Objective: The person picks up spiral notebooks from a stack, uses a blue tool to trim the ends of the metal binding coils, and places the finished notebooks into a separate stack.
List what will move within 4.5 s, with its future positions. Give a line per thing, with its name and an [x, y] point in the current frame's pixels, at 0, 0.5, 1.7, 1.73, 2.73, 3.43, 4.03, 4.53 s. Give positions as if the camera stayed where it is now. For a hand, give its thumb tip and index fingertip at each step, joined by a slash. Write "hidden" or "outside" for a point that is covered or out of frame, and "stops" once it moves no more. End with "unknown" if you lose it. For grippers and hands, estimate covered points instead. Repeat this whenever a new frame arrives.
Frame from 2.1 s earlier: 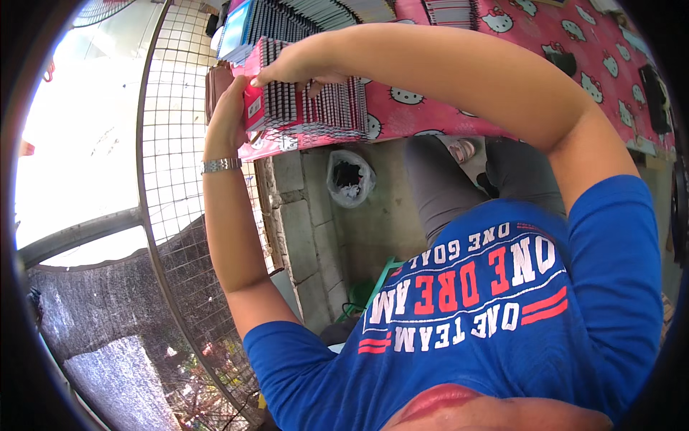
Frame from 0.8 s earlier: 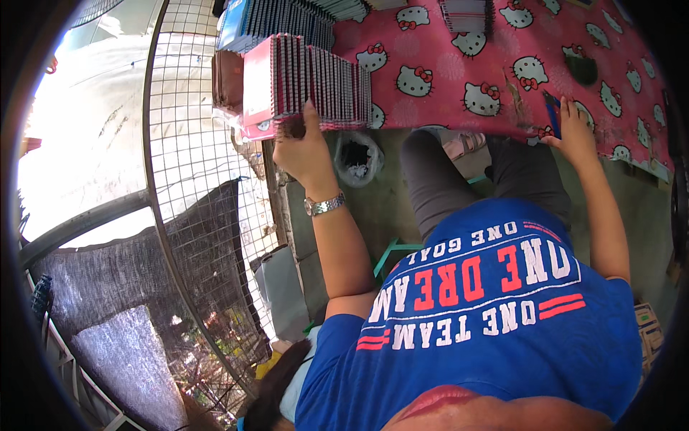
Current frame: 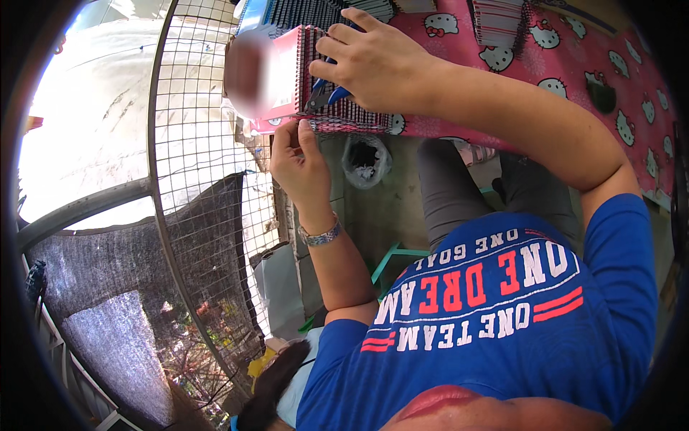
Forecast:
blue-handled cutting pliers: [325, 95] [323, 95] [338, 88] [338, 89] [341, 98] [350, 97] [352, 102] [357, 102]
left hand: [304, 122]/[304, 126] [301, 121]/[307, 122] [299, 122]/[305, 122] [302, 122]/[307, 123] [321, 122]/[320, 122] [326, 126]/[324, 124] [334, 127]/[332, 123] [343, 127]/[336, 124]
right hand: [339, 73]/[318, 64] [352, 81]/[330, 67] [358, 75]/[339, 65] [357, 79]/[336, 66] [362, 84]/[362, 80] [362, 77]/[356, 72] [376, 92]/[370, 86] [381, 93]/[373, 86]

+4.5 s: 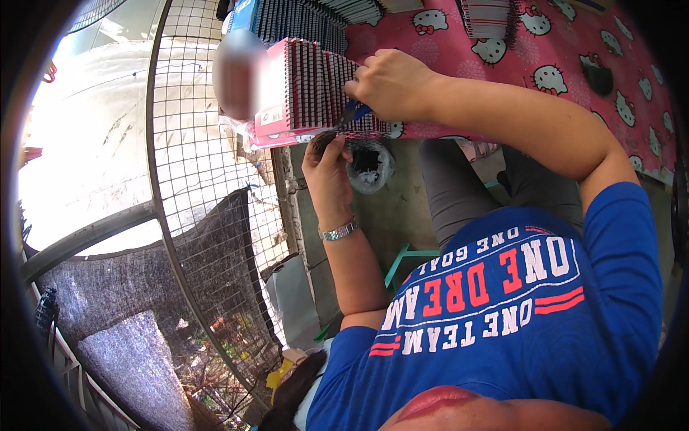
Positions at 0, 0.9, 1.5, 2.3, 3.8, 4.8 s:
blue-handled cutting pliers: [353, 110] [364, 107] [364, 116] [374, 117] [386, 112] [389, 124]
left hand: [341, 137]/[334, 134] [338, 137]/[330, 135] [348, 137]/[338, 134] [350, 139]/[339, 136] [361, 138]/[347, 135] [377, 137]/[364, 136]
right hand: [376, 99]/[368, 93] [380, 98]/[375, 89] [376, 104]/[367, 96] [380, 102]/[373, 95] [399, 103]/[396, 97] [402, 116]/[398, 110]

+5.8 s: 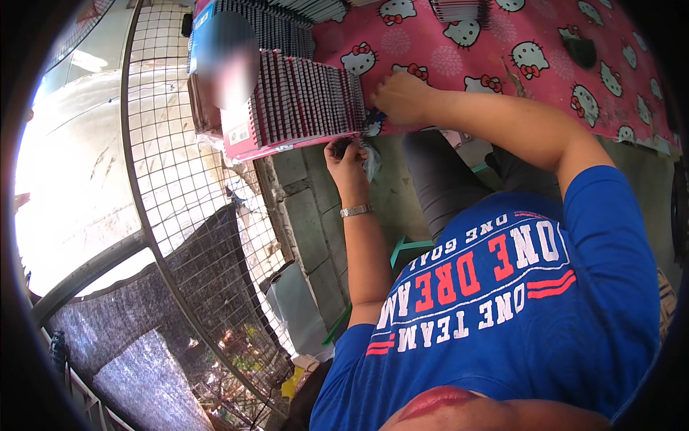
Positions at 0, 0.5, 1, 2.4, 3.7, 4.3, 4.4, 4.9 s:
blue-handled cutting pliers: [374, 117] [373, 120] [373, 125] [364, 109] [322, 140] [325, 120] [331, 131] [331, 125]
left hand: [355, 140]/[341, 138] [364, 137]/[345, 134] [367, 140]/[350, 135] [202, 166]/[202, 162] [281, 122]/[265, 95] [280, 124]/[266, 93] [279, 125]/[266, 94] [276, 120]/[265, 91]
right hand: [387, 108]/[390, 105] [382, 106]/[380, 103] [379, 109]/[379, 106] [373, 125]/[357, 94] [324, 154]/[315, 140] [327, 138]/[315, 119] [334, 146]/[330, 138] [338, 139]/[329, 129]

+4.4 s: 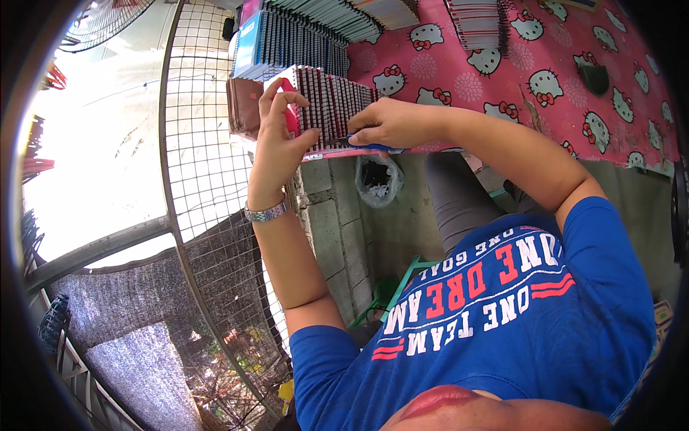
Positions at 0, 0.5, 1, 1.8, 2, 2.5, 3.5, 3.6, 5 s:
blue-handled cutting pliers: [361, 143] [361, 138] [363, 135] [374, 134] [375, 135] [376, 134] [385, 137] [384, 136] [390, 147]
left hand: [315, 133]/[306, 104] [313, 128]/[305, 101] [326, 130]/[305, 89] stops
right hand: [362, 157]/[360, 150] [367, 151]/[359, 141] [369, 152]/[353, 132] [373, 154]/[361, 140] [372, 144]/[365, 128] [372, 142]/[366, 126] [384, 156]/[378, 146] [386, 151]/[377, 135] [388, 154]/[385, 150]

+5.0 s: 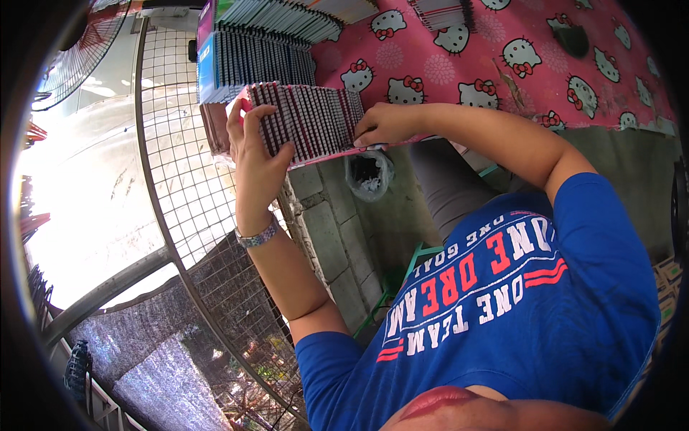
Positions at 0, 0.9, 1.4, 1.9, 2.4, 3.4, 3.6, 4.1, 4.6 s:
blue-handled cutting pliers: [368, 144] [368, 139] [379, 144] [372, 135] [372, 137] [376, 135] [392, 139] [377, 133] [375, 133]
right hand: [366, 152]/[364, 148] [375, 152]/[356, 136] [371, 155]/[368, 148] [374, 152]/[364, 145] [370, 142]/[367, 133] [386, 146]/[372, 132] [383, 149]/[376, 140] [384, 148]/[376, 137] [385, 143]/[380, 135]

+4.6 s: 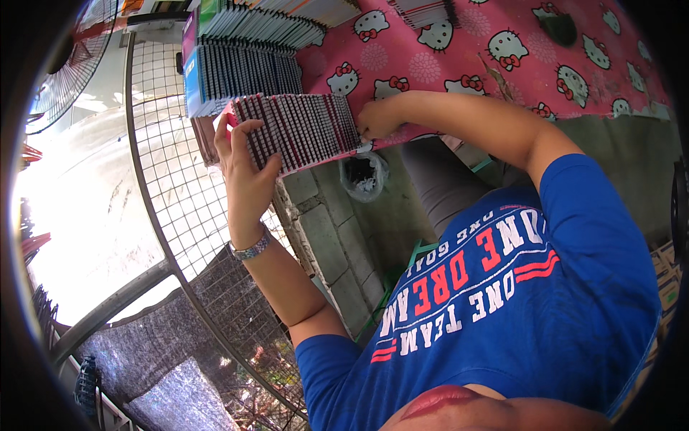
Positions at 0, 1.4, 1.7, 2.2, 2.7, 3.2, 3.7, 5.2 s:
stack of pink spiral notebooks: [290, 130] hidden [288, 131] [287, 133] [284, 127] [286, 134] [298, 99] [309, 86]
blue-handled cutting pliers: [364, 137] [365, 137] [367, 139] [366, 138] [381, 128] [443, 85] [448, 83] [327, 69]
right hand: [374, 146]/[369, 139] [374, 146]/[367, 134] [378, 148]/[362, 134] [377, 146]/[365, 134] [369, 142]/[370, 132] [444, 89]/[435, 72] [449, 89]/[442, 64] [326, 73]/[323, 79]

